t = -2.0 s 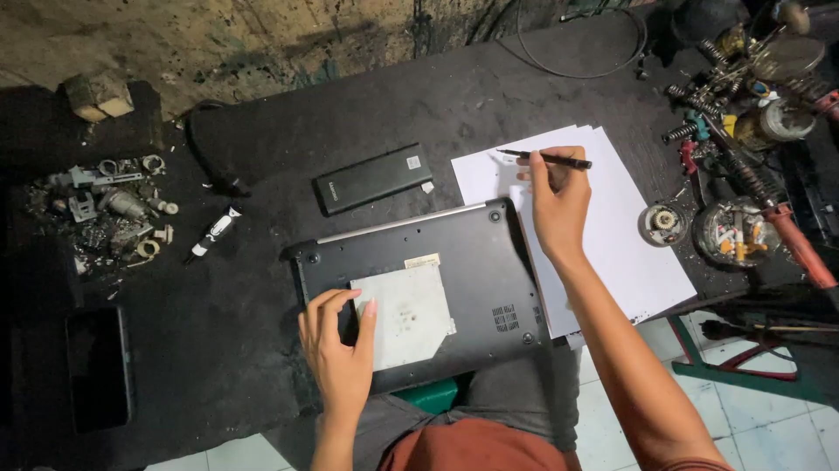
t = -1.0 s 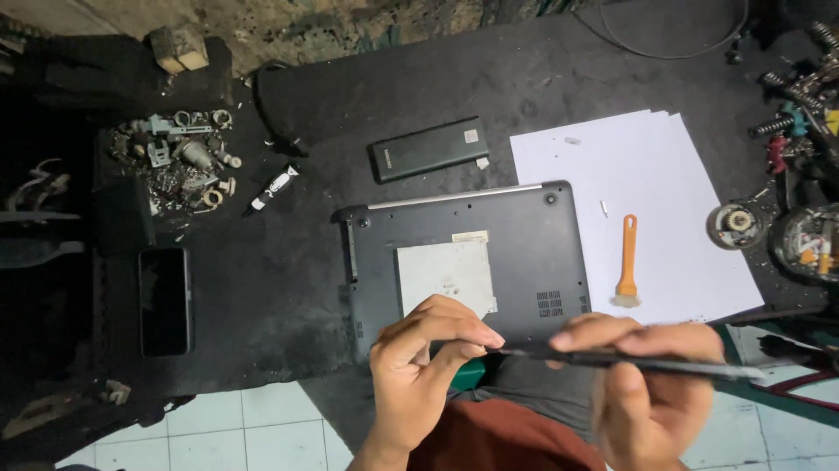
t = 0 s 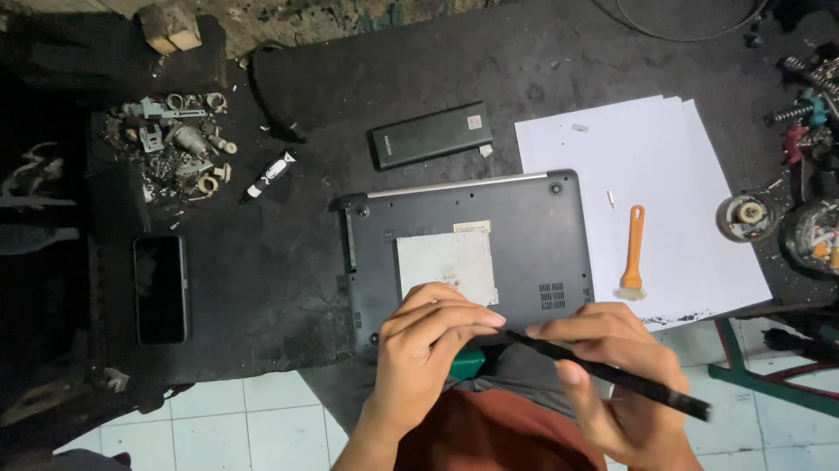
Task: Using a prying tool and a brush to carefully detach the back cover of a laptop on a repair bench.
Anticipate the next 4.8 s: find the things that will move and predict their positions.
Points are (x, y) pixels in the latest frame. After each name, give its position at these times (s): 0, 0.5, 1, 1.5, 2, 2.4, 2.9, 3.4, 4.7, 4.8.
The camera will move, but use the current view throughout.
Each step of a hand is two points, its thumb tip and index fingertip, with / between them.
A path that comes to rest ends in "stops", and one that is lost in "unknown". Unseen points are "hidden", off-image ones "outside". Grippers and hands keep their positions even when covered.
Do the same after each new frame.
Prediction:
black precision screwdriver: (603, 370) (630, 374) (610, 393) (611, 397) (604, 396) (601, 394) (600, 353) (607, 263) (542, 235) (539, 235)
left hand: (486, 321)/(498, 316) (474, 322)/(481, 324) (475, 335)/(479, 338) (473, 335)/(478, 340) (479, 338)/(482, 338) (475, 336)/(483, 334) (500, 328)/(501, 326) (433, 278)/(392, 245) (473, 249)/(429, 203) (474, 249)/(430, 202)
right hand: (563, 362)/(563, 371) (605, 379)/(628, 367) (586, 387)/(605, 383) (580, 389)/(596, 406) (572, 390)/(588, 390) (557, 390)/(577, 395) (559, 341)/(676, 378) (573, 265)/(665, 251) (517, 239)/(583, 215) (516, 238)/(576, 216)

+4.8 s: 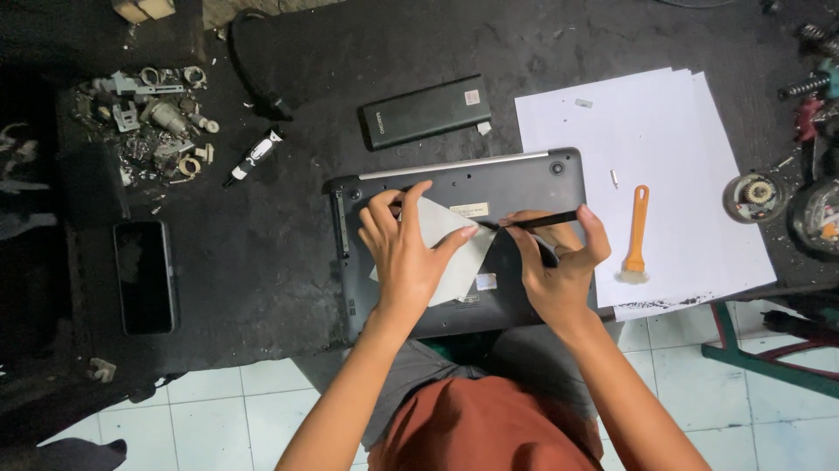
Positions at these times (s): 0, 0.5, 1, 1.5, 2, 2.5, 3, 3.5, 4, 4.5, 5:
black precision screwdriver: (540, 221) (513, 218) (514, 217) (510, 222) (511, 231) (507, 237) (516, 229) (621, 172) (632, 70) (689, 121) (658, 320)
silver optical drive: (434, 250) (434, 252) (433, 251) (434, 253) (433, 250) (432, 252) (434, 253) (447, 255) (449, 260) (453, 253) (453, 253)
left hand: (472, 235)/(426, 186) (474, 236)/(432, 191) (475, 234)/(430, 191) (473, 235)/(432, 192) (475, 234)/(432, 192) (479, 234)/(431, 194) (476, 234)/(432, 194) (458, 227)/(425, 195) (459, 307)/(428, 255) (434, 281)/(419, 258) (533, 330)/(532, 322)
right hand: (516, 224)/(581, 200) (502, 227)/(528, 191) (497, 233)/(532, 190) (490, 238)/(523, 192) (495, 244)/(532, 205) (492, 238)/(519, 216) (499, 230)/(530, 209) (571, 182)/(700, 151) (609, 81)/(681, 45) (636, 127)/(766, 100) (624, 321)/(761, 315)

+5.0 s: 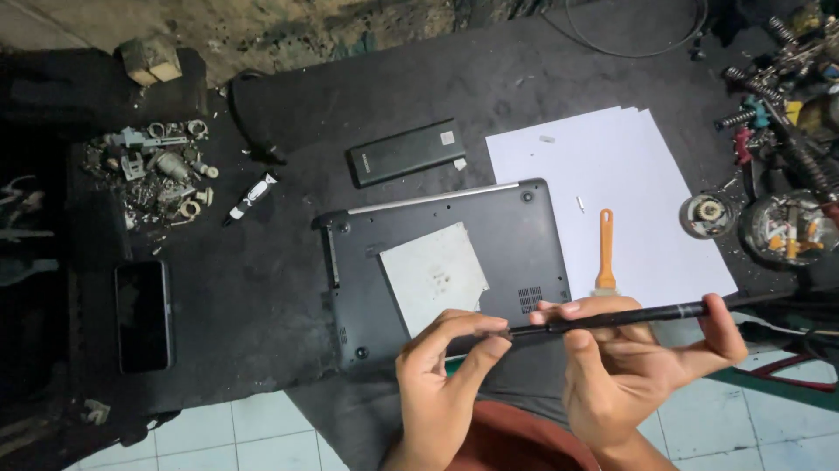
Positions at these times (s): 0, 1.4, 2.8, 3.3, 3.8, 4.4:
black precision screwdriver: (607, 319) (547, 357) (512, 287) (500, 286) (501, 284) (492, 290)
left hand: (503, 336)/(502, 330) (478, 322)/(480, 319) (457, 293)/(438, 249) stops
right hand: (580, 323)/(687, 308) (516, 345)/(518, 335) (501, 290)/(539, 275) (489, 299)/(520, 277) (486, 299)/(514, 266) (486, 296)/(500, 288)

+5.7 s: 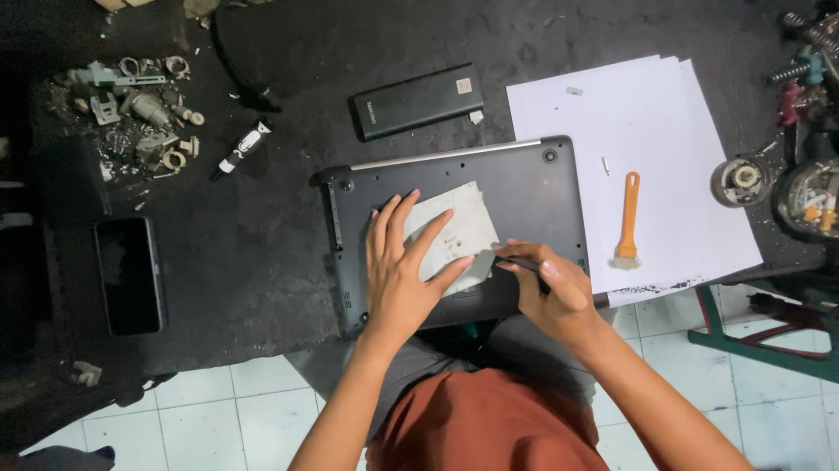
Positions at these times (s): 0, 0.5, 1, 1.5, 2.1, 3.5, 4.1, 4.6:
black precision screwdriver: (520, 262) (540, 250) (600, 197) (593, 193) stops
silver optical drive: (444, 241) (445, 241) (448, 242) (453, 245) (501, 263) stops
small metal bracket: (574, 90) (574, 90) (574, 90) (584, 82) hidden (517, 262) (517, 263) hidden
left hand: (471, 259)/(450, 212) (473, 260)/(450, 212) (474, 256)/(428, 177) (471, 245)/(436, 190) (502, 273)/(489, 262) (508, 271)/(503, 257) stops
right hand: (512, 258)/(545, 259) (511, 249)/(514, 241) (594, 220)/(604, 178) (589, 98)/(589, 84) (567, 248)/(561, 245) (528, 261)/(523, 257) (526, 264)/(520, 253) (594, 203)/(608, 197)

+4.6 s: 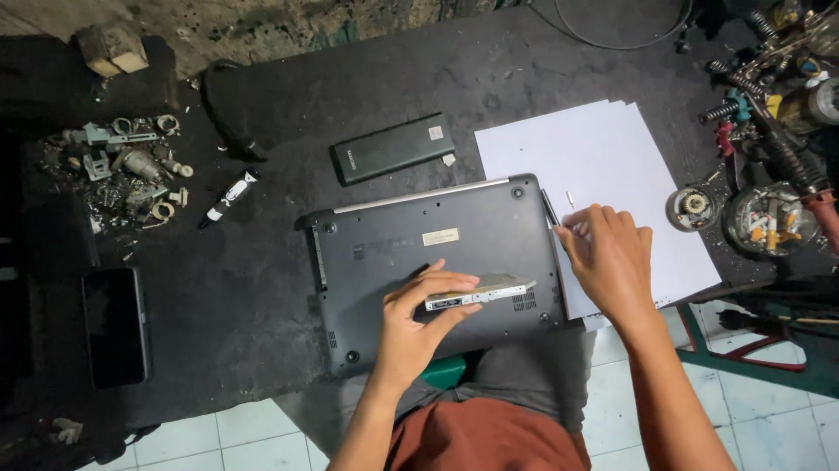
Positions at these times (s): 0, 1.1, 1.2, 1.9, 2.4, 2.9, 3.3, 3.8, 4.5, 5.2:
black precision screwdriver: (556, 222) (577, 116) (578, 116) (544, 214) (530, 224) (527, 228) (537, 224) (572, 271) (542, 290) (511, 295)
left hand: (480, 303)/(472, 289) (424, 286)/(465, 285) (424, 287)/(466, 284) (429, 268)/(451, 265) (442, 267)/(451, 260) (439, 263)/(449, 255) (483, 305)/(469, 277) (482, 300)/(472, 280) (483, 291)/(474, 283) (483, 290)/(475, 279)
right hand: (559, 233)/(572, 228) (570, 120)/(624, 86) (570, 118)/(625, 83) (532, 224)/(593, 178) (524, 230)/(587, 183) (521, 228)/(585, 192) (539, 224)/(610, 182) (546, 272)/(633, 252) (525, 299)/(606, 268) (504, 302)/(518, 290)

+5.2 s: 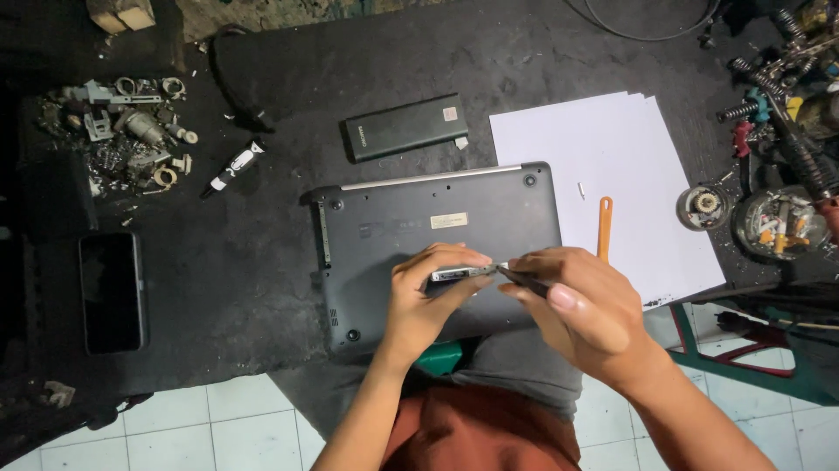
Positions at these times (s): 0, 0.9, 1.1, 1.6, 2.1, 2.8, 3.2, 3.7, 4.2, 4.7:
black precision screwdriver: (527, 281) (536, 302) (541, 287) (539, 281) (534, 290) (539, 290) (529, 299) (539, 296) (633, 234) (571, 215)
right hand: (517, 289)/(540, 275) (516, 309)/(559, 282) (522, 301)/(556, 277) (518, 304)/(583, 282) (533, 300)/(519, 254) (518, 286)/(573, 303) (550, 297)/(515, 287) (577, 305)/(514, 294) (615, 226)/(739, 180) (572, 235)/(574, 218)

